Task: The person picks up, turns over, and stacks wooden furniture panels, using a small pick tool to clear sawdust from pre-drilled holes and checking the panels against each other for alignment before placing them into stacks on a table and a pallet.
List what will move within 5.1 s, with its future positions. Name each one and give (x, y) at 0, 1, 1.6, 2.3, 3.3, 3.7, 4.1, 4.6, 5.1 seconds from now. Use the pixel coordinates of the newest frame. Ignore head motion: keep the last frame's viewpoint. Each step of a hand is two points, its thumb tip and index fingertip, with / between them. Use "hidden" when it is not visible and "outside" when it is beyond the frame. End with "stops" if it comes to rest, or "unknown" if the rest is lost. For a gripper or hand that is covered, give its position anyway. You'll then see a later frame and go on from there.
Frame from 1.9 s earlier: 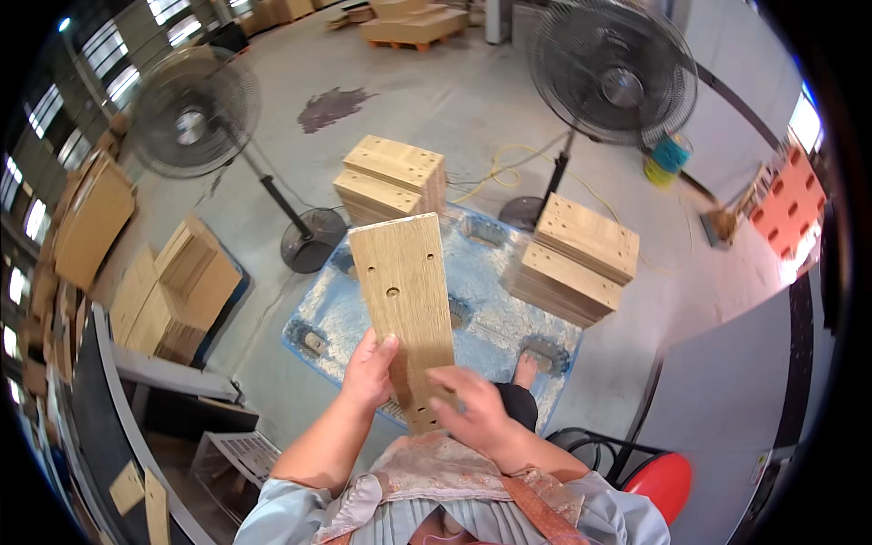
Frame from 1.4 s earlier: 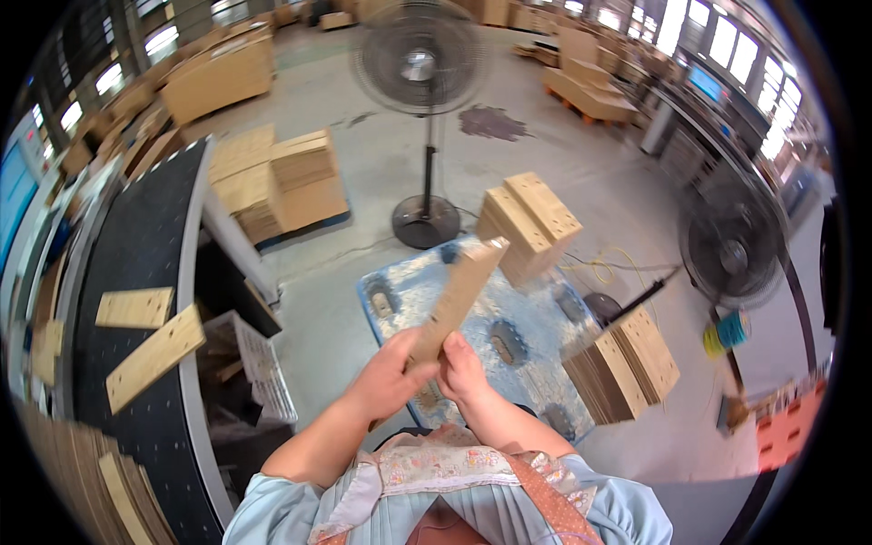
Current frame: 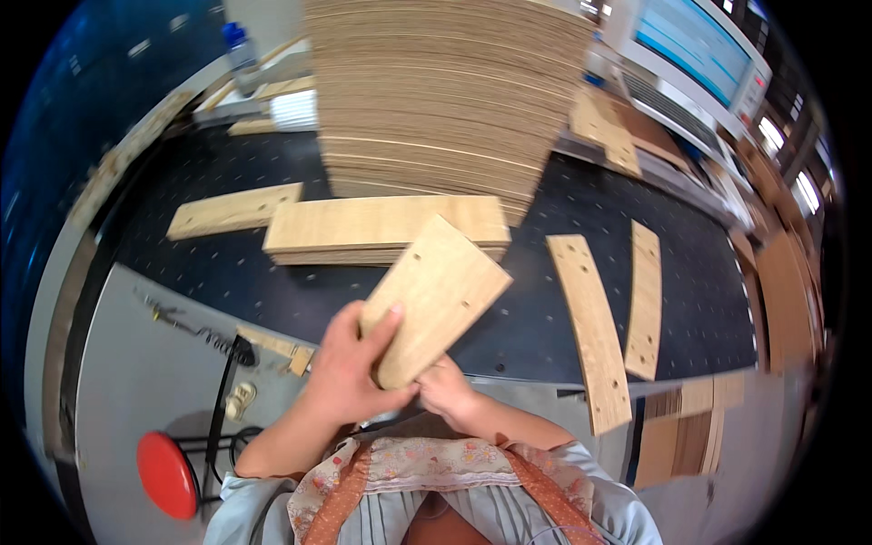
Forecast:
drilled wooden panel: (425, 307) (200, 285) (169, 269) (174, 225) (178, 226) stops
thin metal pick rod: hidden hidden hidden (298, 87) (213, 188) (220, 175) (219, 181) (222, 179) (217, 220)
left hand: (409, 386)/(401, 310) (204, 349)/(185, 290) (178, 319)/(156, 272) (175, 255)/(175, 216) (178, 255)/(183, 214) (181, 256)/(189, 217) (182, 256)/(190, 218) unknown
right hand: (395, 349)/(387, 334) (221, 280)/(219, 253) (249, 295)/(244, 274) (303, 99)/(312, 99) (200, 203)/(202, 202) (207, 210)/(209, 209) (207, 205)/(208, 207) (207, 213)/(209, 212) (213, 216)/(211, 212)

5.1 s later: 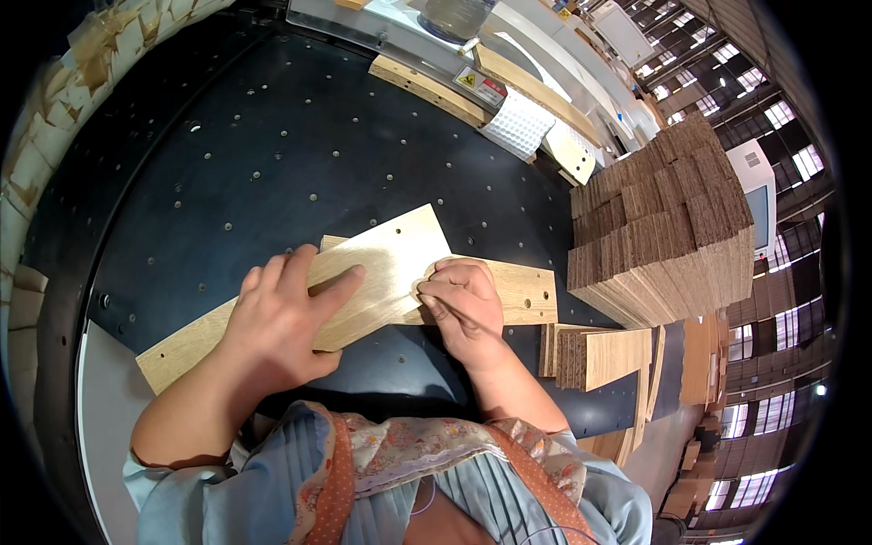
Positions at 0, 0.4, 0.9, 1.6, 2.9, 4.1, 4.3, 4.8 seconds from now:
drilled wooden panel: (311, 296) (312, 293) (330, 310) (317, 314) (284, 378) (236, 410) (244, 386) (99, 268)
thin metal pick rod: (484, 328) (514, 295) (572, 347) (587, 365) (630, 371) (515, 394) (581, 291) (530, 93)
left hand: (328, 349)/(357, 273) (328, 349)/(359, 272) (344, 368)/(385, 299) (344, 359)/(382, 301) (301, 431)/(315, 382) (357, 429)/(397, 389) (285, 420)/(325, 354) (63, 300)/(106, 156)
right hand: (428, 292)/(427, 285) (472, 290)/(468, 279) (455, 289)/(458, 276) (455, 283)/(456, 276) (479, 312)/(466, 302) (492, 338)/(478, 336) (529, 264)/(516, 269) (512, 110)/(504, 118)

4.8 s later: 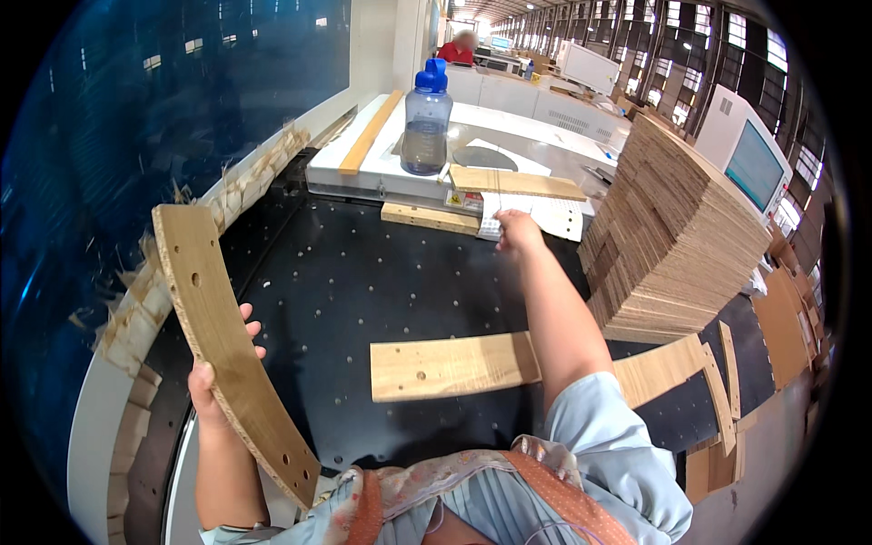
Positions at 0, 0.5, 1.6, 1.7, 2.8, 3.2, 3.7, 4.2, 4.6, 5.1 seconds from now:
drilled wooden panel: (229, 357) (286, 309) (617, 540) outside hidden hidden outside outside hidden hidden
left hand: (210, 364)/(223, 300) (236, 286)/(290, 232) (627, 530)/(637, 516) (625, 536)/(633, 525) outside unknown
right hand: (498, 210)/(495, 219) (425, 320)/(416, 299) outside outside unknown

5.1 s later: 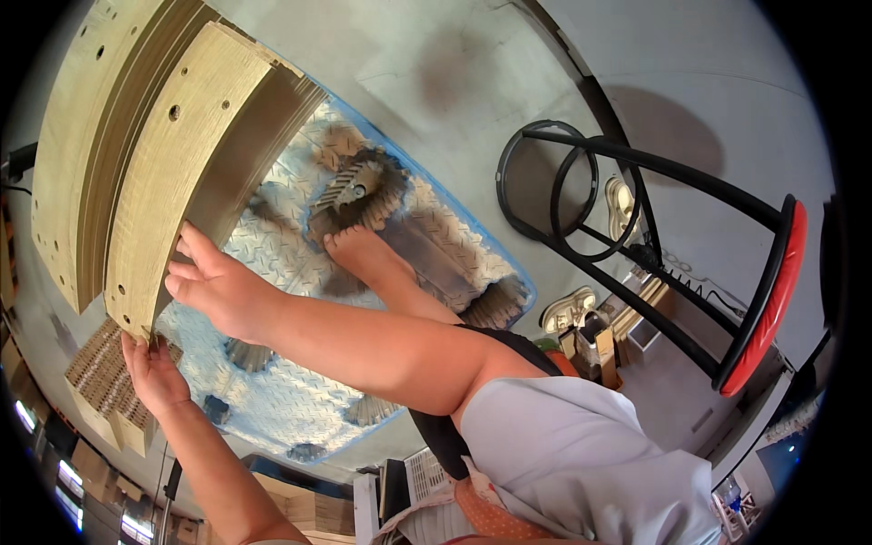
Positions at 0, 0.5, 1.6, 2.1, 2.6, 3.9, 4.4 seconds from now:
drilled wooden panel: (170, 180) (206, 190) (195, 190) (204, 187) (202, 178) (216, 151) (216, 151)
left hand: (137, 340)/(128, 327) (146, 340)/(133, 323) (155, 324)/(142, 301) (179, 319)/(152, 297) (177, 313)/(150, 298) (226, 267)/(221, 264) (176, 300)/(186, 284)
right hand: (173, 282)/(169, 216) (302, 164)/(292, 136) (298, 62)/(294, 38) (319, 74)/(308, 27) (321, 70)/(298, 27) (290, 183)/(273, 163) (327, 129)/(325, 132)

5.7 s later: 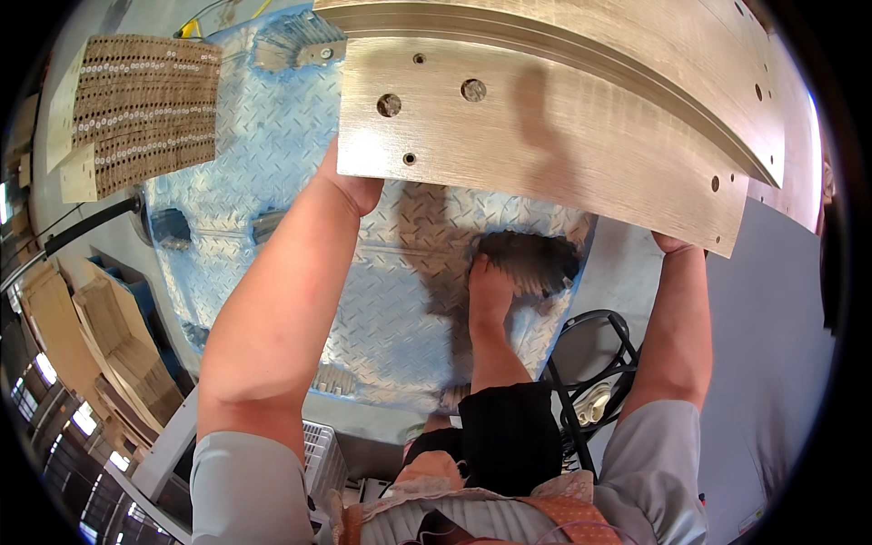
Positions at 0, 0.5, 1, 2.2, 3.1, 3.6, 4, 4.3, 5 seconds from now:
drilled wooden panel: (559, 136) (552, 138) (561, 141) (661, 241) stops
left hand: (349, 88)/(392, 99) (341, 77)/(390, 91) (303, 37)/(381, 45) (401, 225)/(417, 167) (389, 525)/(384, 508) outside outside outside outside
right hand: (697, 182)/(676, 160) (710, 181)/(686, 160) (746, 181)/(711, 155) (646, 263)/(636, 233) (479, 371)/(485, 339) outside outside outside outside

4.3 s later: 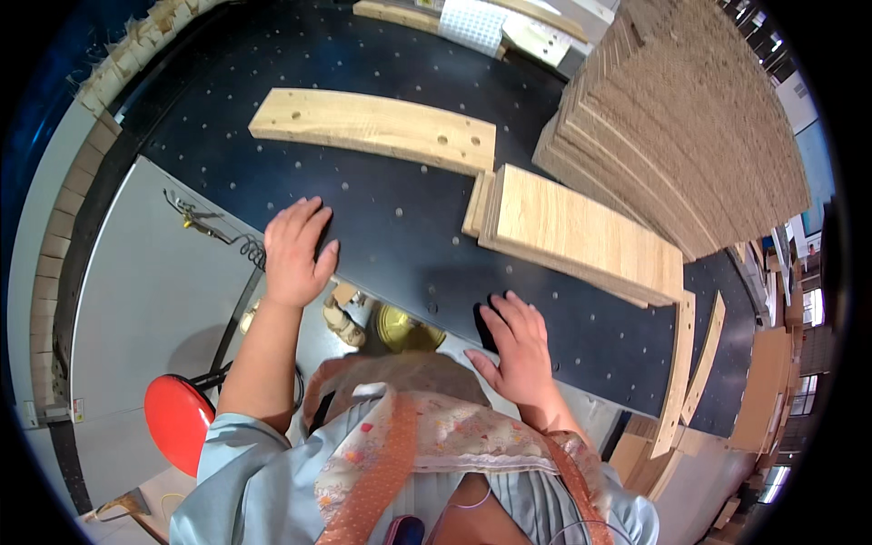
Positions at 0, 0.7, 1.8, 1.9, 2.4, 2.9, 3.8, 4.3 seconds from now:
drilled wooden panel: (406, 18) (406, 18) (436, 63) (426, 79) (433, 95) (324, 77) stops
plain wooden panel: (593, 232) (593, 232) (593, 232) (593, 232) (593, 232) (622, 245) (404, 180) (348, 168)
plain wooden panel: hidden hidden hidden hidden hidden hidden (368, 101) (289, 89)
left hand: (334, 246)/(326, 211) (361, 36)/(361, 21) (381, 71)/(408, 41) (360, 84)/(392, 51) (430, 121)/(479, 83) (547, 236)/(595, 194) (232, 192)/(322, 175) (183, 170)/(283, 164)
right hand: (477, 351)/(487, 310) (492, 323)/(514, 316) (488, 318)/(507, 309) (487, 314)/(504, 306) (479, 294)/(500, 288) (477, 278)/(491, 279) (319, 247)/(387, 163) (324, 242)/(328, 148)

